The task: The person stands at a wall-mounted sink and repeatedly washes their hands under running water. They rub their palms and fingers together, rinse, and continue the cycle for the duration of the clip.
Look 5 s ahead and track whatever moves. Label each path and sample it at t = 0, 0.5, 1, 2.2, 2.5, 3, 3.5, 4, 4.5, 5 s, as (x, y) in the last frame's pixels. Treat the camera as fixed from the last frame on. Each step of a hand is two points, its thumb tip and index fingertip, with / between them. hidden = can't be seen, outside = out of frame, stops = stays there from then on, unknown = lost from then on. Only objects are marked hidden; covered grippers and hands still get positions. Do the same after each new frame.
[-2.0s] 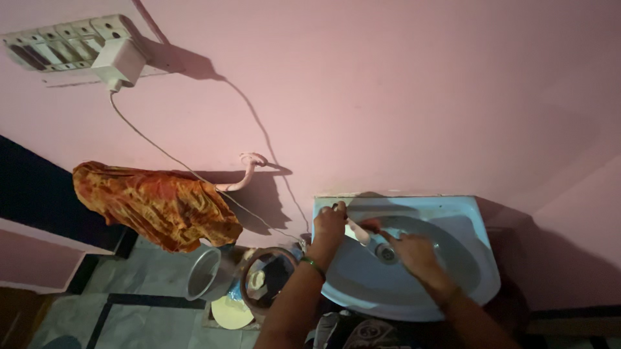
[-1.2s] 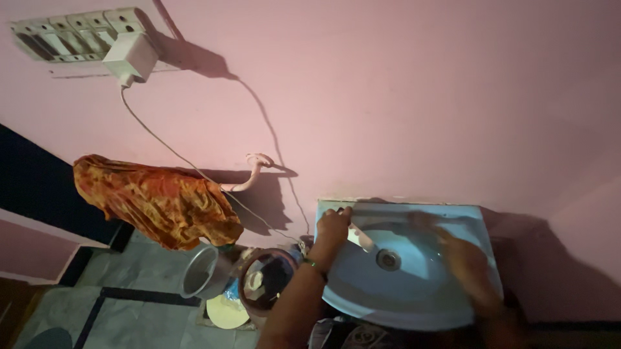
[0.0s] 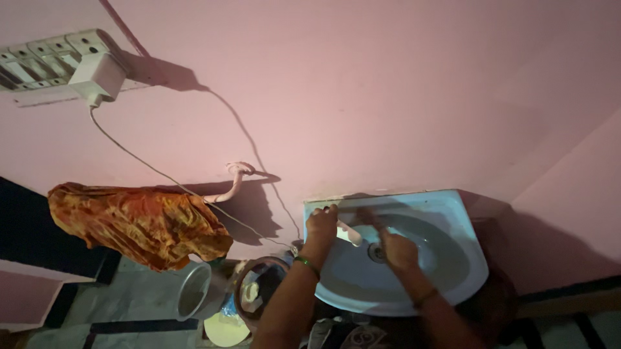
scrub brush with orange-red head and dark handle: (376, 224) (449, 229) (393, 219) (429, 221) (480, 266) (460, 293) (356, 308) (335, 272) (349, 272) (417, 273)
right hand: (382, 237)/(384, 235) (464, 236)/(462, 231) (402, 227)/(403, 218) (436, 235)/(431, 220) (474, 256)/(478, 248) (449, 303)/(451, 288) (370, 334)/(364, 308) (347, 287)/(341, 272) (359, 276)/(355, 272) (404, 274)/(414, 276)

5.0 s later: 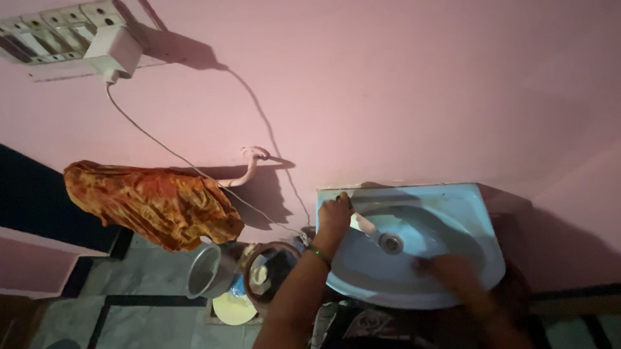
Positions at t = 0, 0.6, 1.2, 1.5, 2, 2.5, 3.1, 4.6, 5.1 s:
scrub brush with orange-red head and dark handle: (429, 267) (448, 253) (436, 243) (402, 248) (426, 236) (371, 243) (390, 215) (384, 240) (444, 261)
right hand: (416, 267)/(426, 269) (435, 248)/(443, 250) (438, 244)/(432, 243) (418, 255)/(421, 256) (428, 237)/(420, 234) (384, 253)/(386, 251) (397, 229)/(394, 217) (393, 246)/(391, 242) (434, 261)/(442, 262)

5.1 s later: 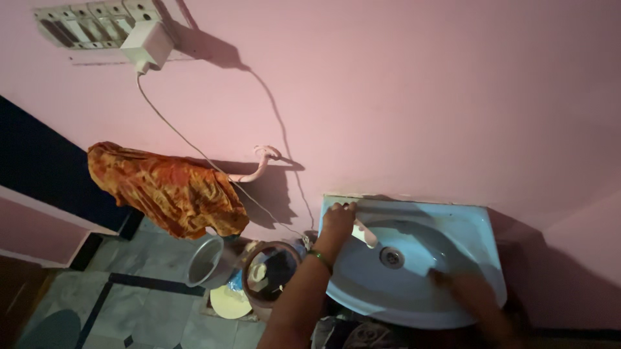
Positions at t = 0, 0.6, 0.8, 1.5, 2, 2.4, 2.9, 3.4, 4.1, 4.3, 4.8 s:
scrub brush with orange-red head and dark handle: (443, 279) (450, 270) (399, 274) (414, 273) (397, 225) (466, 232) (388, 214) (487, 235) (422, 226) (468, 231) (482, 311)
right hand: (432, 279)/(441, 280) (437, 269)/(447, 274) (394, 273)/(393, 272) (412, 273)/(409, 271) (401, 239)/(400, 221) (458, 248)/(457, 239) (393, 233)/(391, 213) (483, 243)/(481, 224) (430, 245)/(425, 228) (467, 253)/(465, 235) (451, 284)/(450, 264)

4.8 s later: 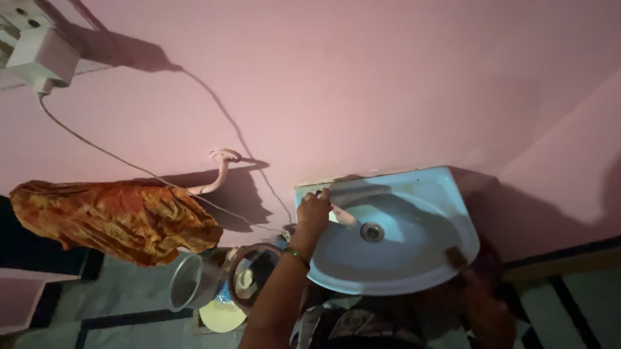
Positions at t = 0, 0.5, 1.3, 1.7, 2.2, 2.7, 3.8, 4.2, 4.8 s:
scrub brush with orange-red head and dark handle: (463, 269) (386, 293) (367, 276) (346, 251) (384, 233) (354, 267) (431, 235) (353, 246) (392, 228)
right hand: (431, 250)/(427, 232) (397, 317)/(389, 295) (376, 284)/(368, 274) (355, 260)/(351, 252) (381, 237)/(381, 232) (362, 271)/(359, 264) (428, 232)/(426, 229) (359, 249)/(359, 246) (396, 227)/(388, 217)

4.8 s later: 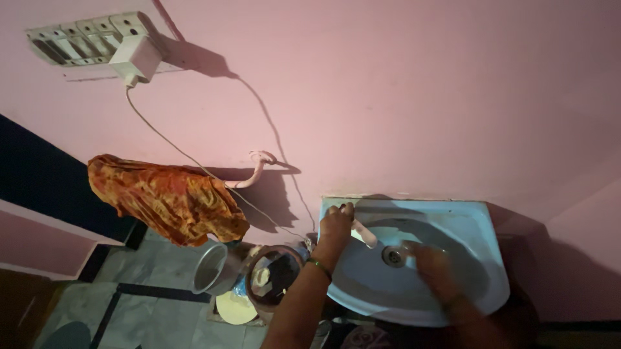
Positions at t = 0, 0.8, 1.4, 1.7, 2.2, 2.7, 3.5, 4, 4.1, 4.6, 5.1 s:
scrub brush with orange-red head and dark handle: (411, 250) hidden hidden hidden hidden hidden hidden (408, 274) (408, 274) (410, 267) (427, 253)
left hand: (349, 219)/(347, 208) (350, 225)/(345, 205) (367, 242)/(375, 243) (375, 243)/(383, 238) (369, 238)/(379, 239) (376, 248)/(380, 244) (358, 239)/(350, 222) (359, 215)/(348, 203) (361, 214)/(351, 206) (354, 219)/(349, 206) (357, 218)/(347, 207)
right hand: (415, 250)/(409, 239) (374, 241)/(371, 244) (377, 236)/(370, 235) (394, 237)/(389, 238) (368, 213)/(366, 210) (375, 235)/(367, 238) (379, 239)/(374, 241) (440, 281)/(443, 280) (445, 264)/(448, 262) (423, 274)/(425, 272) (436, 257)/(435, 254)

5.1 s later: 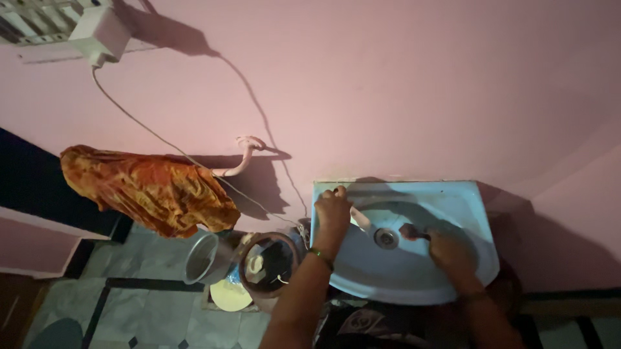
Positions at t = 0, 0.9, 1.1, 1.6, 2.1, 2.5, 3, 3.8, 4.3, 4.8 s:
scrub brush with orange-red head and dark handle: (421, 236) (385, 259) (366, 261) (380, 247) (427, 239) (371, 254) (372, 262) (362, 248) (426, 256) (440, 254)
right hand: (430, 238)/(429, 236) (385, 262)/(382, 256) (377, 261)/(377, 260) (383, 252)/(381, 250) (434, 247)/(428, 239) (380, 258)/(376, 253) (384, 261)/(377, 257) (373, 262)/(364, 248) (422, 257)/(420, 251) (428, 248)/(437, 258)

